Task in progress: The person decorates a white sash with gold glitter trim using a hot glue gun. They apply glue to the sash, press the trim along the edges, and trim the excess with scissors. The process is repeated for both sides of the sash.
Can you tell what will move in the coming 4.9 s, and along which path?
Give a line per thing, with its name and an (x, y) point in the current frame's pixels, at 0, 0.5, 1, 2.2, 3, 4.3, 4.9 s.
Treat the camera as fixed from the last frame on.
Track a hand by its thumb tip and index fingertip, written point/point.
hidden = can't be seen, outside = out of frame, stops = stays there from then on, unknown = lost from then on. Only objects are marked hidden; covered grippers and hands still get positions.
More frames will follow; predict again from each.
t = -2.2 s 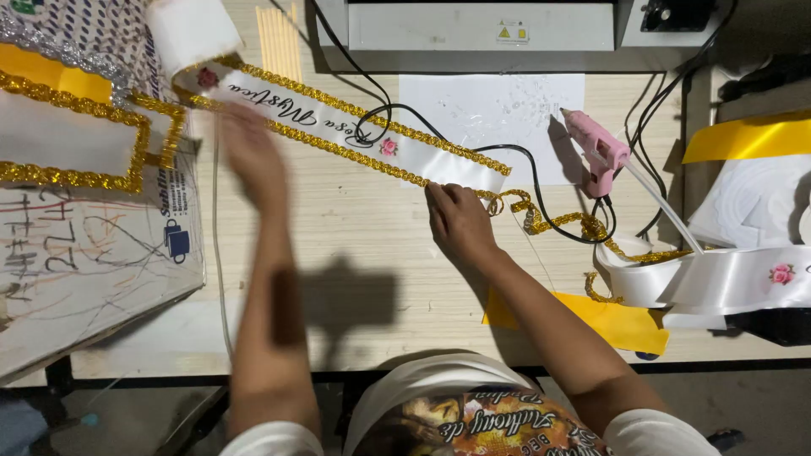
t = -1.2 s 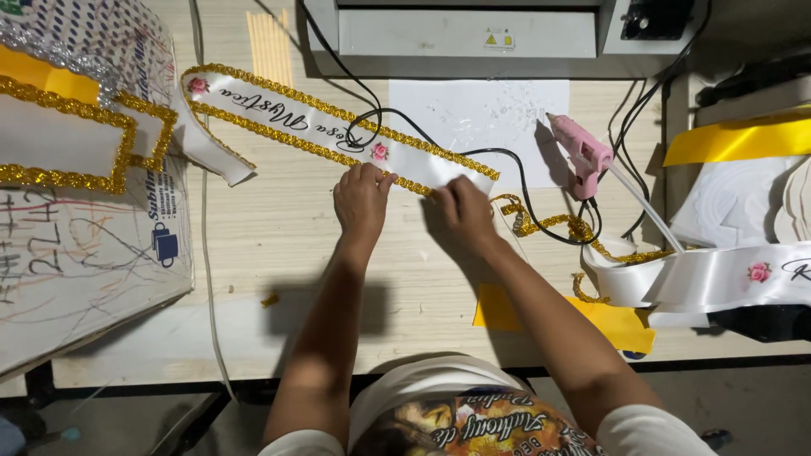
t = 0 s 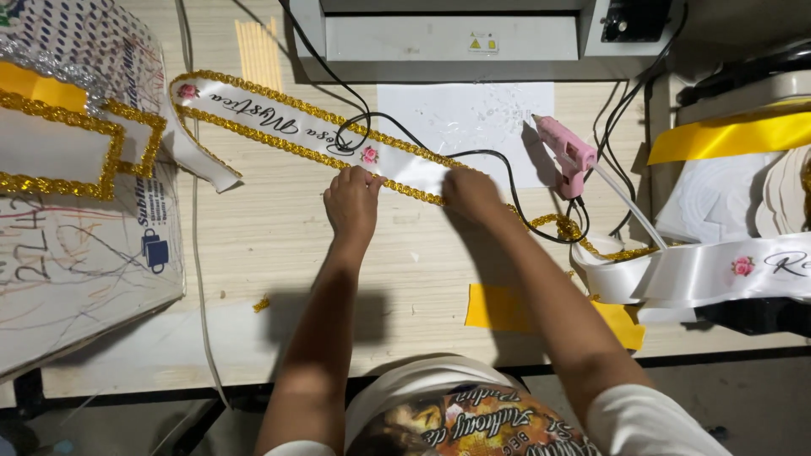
gold glitter trim strand: (539, 222) (553, 221) (519, 237) (464, 246) (459, 245) (457, 236) (458, 237)
pink hot glue gun: (569, 151) (569, 151) (569, 151) (569, 151) (596, 119) (454, 172) (463, 176)
left hand: (383, 180)/(367, 181) (429, 197)/(423, 183) (425, 195)/(414, 189) (408, 193)/(411, 187) (415, 201)/(412, 193) (414, 188)/(409, 186) (414, 189)/(410, 186)
right hand: (443, 186)/(449, 190) (484, 214)/(488, 199) (459, 240)/(455, 227) (544, 198)/(570, 193) (580, 143)/(594, 137) (459, 187)/(466, 182) (468, 190)/(476, 188)

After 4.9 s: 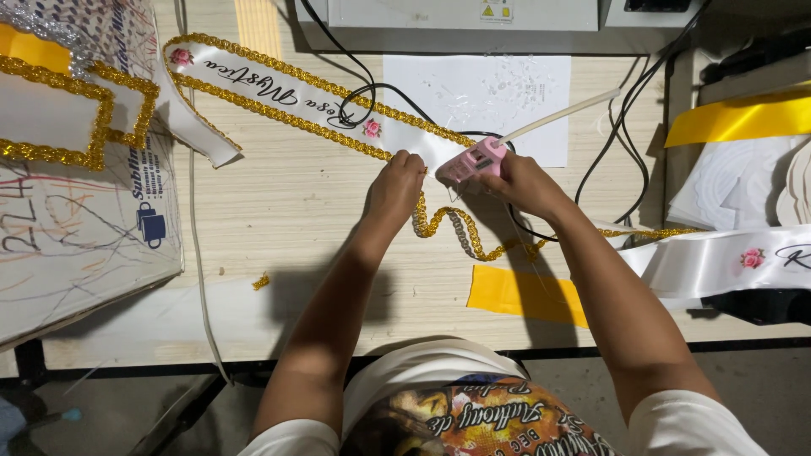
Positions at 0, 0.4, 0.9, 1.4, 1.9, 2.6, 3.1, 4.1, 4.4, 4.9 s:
gold glitter trim strand: (466, 225) (467, 224) (467, 225) (467, 225) (467, 225) (471, 226) (507, 254) (478, 244) (486, 241) (486, 239)
pink hot glue gun: (474, 162) (488, 166) (509, 174) (518, 180) (556, 177) (594, 127) stops
left hand: (423, 175)/(419, 171) (423, 175)/(418, 172) (423, 176)/(420, 172) (422, 176)/(418, 172) (419, 176)/(419, 175) (426, 178)/(420, 168) (407, 187)/(415, 171) (416, 189)/(429, 170) stops
right hand: (479, 178)/(487, 176) (491, 183)/(501, 182) (512, 191)/(518, 185) (522, 197)/(526, 194) (542, 177)/(530, 175) (614, 204)/(615, 204) (407, 219)/(431, 201) (477, 203)/(477, 205) (480, 194)/(485, 200) (479, 191)/(490, 195)

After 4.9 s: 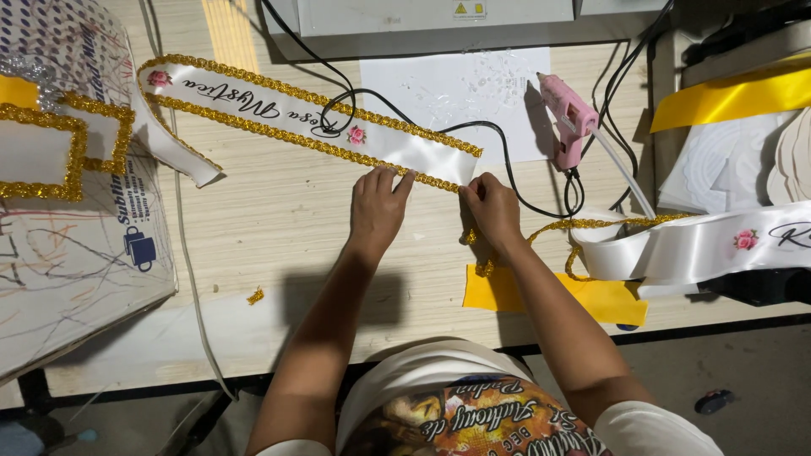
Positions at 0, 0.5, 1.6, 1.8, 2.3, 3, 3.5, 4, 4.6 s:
gold glitter trim strand: (471, 237) (472, 238) (480, 238) (488, 269) (503, 239) stops
left hand: (396, 188)/(410, 171) (400, 185)/(406, 168) (395, 183)/(394, 172) (399, 189)/(400, 178) (399, 189)/(402, 176) (278, 152)/(274, 155) (392, 201)/(389, 177) (391, 202)/(388, 192) (388, 206)/(390, 190)
right hand: (462, 189)/(473, 192) (461, 191)/(476, 191) (476, 200)/(477, 191) (481, 203)/(483, 187) (437, 216)/(433, 196) (440, 215)/(435, 195) (443, 210)/(438, 194) (464, 191)/(457, 184) (435, 207)/(435, 187)

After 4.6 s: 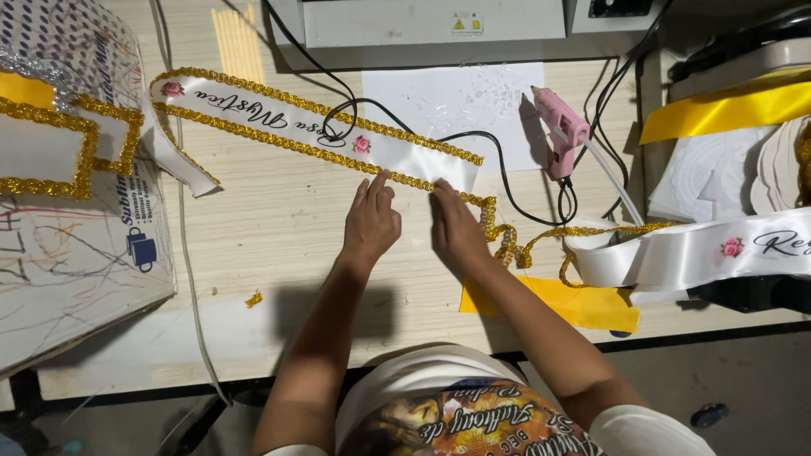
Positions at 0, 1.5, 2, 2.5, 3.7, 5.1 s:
gold glitter trim strand: (504, 241) (520, 222) (517, 226) (517, 226) (517, 226) (533, 233)
left hand: (387, 208)/(390, 192) (382, 190)/(399, 190) (403, 208)/(421, 201) (409, 202)/(426, 193) (455, 225)/(456, 213) (445, 226)/(442, 225)
right hand: (434, 207)/(434, 188) (461, 207)/(457, 206) (430, 202)/(427, 200) (436, 194)/(435, 191) (470, 222)/(463, 212) (472, 202)/(480, 195)

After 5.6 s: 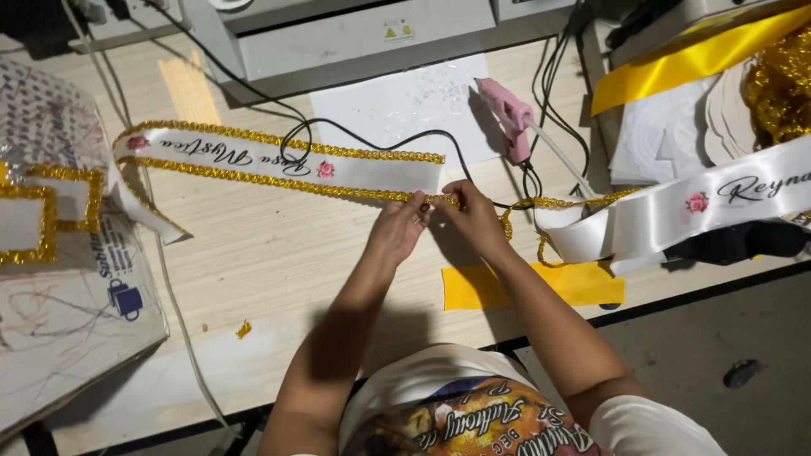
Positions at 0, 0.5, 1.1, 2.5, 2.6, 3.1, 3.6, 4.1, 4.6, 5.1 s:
white Rosa Mystica sash: (269, 162) (270, 160) (279, 162) (331, 172) (331, 172) (331, 172) (322, 167) (312, 171) (314, 174) (268, 166)
gold glitter trim strand: (506, 218) (507, 216) (485, 216) (521, 225) (521, 225) (521, 225) (492, 215) (494, 225) stops
blue-handled scissors: hidden hidden hidden (802, 343) (733, 312) (451, 204) (519, 190) (507, 155) (513, 147) (471, 141)
left hand: (419, 193)/(423, 201) (426, 192)/(430, 194) (437, 210)/(438, 215) (582, 296)/(584, 275) (595, 304)/(597, 269) (458, 196)/(479, 196) (445, 202)/(454, 208) (420, 182)/(422, 190) (364, 172)/(393, 170) (185, 177)/(204, 151)
right hand: (439, 200)/(443, 197) (441, 190)/(437, 193) (506, 198)/(513, 199) outside (807, 350)/(810, 342) (463, 246)/(473, 213) (514, 215)/(523, 201) (470, 186)/(488, 182) (479, 186)/(493, 175) (443, 182)/(460, 173)

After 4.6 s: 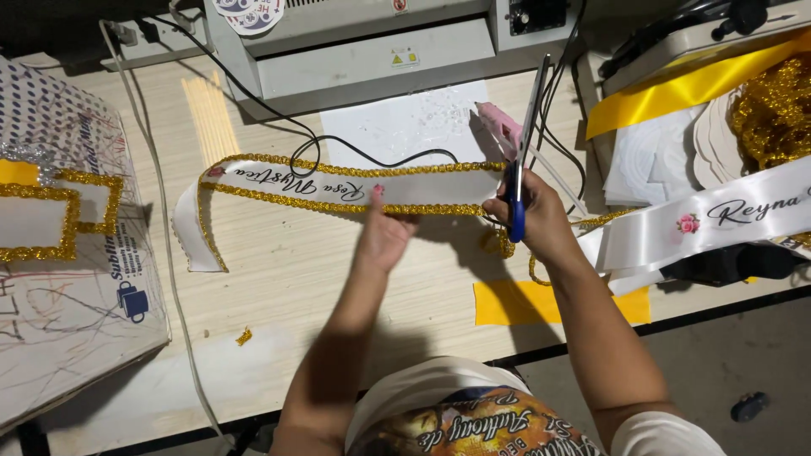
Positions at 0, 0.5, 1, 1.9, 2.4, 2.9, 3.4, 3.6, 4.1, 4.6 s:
white Rosa Mystica sash: (329, 190) (287, 182) (221, 180) (273, 166) (273, 158) (275, 151) stops
gold glitter trim strand: (501, 239) (496, 243) (479, 232) (476, 218) stops
blue-handled scissors: (518, 167) (478, 161) (419, 132) (464, 254) (435, 215) (442, 210) stops
left hand: (377, 189)/(404, 188) (211, 191)/(230, 167) (89, 210)/(110, 185) (390, 156)/(392, 161) (398, 157)/(399, 159) (409, 154)/(421, 145) (419, 158)/(433, 157) (423, 162)/(431, 168) (422, 164)/(428, 167) (426, 167)/(435, 173)
right hand: (486, 204)/(500, 193) (451, 199)/(468, 191) (403, 168)/(420, 159) (464, 297)/(458, 268) (442, 265)/(428, 250) (453, 263)/(435, 248) (455, 267)/(435, 248) (458, 267)/(435, 248) (461, 268)/(441, 256) (461, 265)/(436, 251)

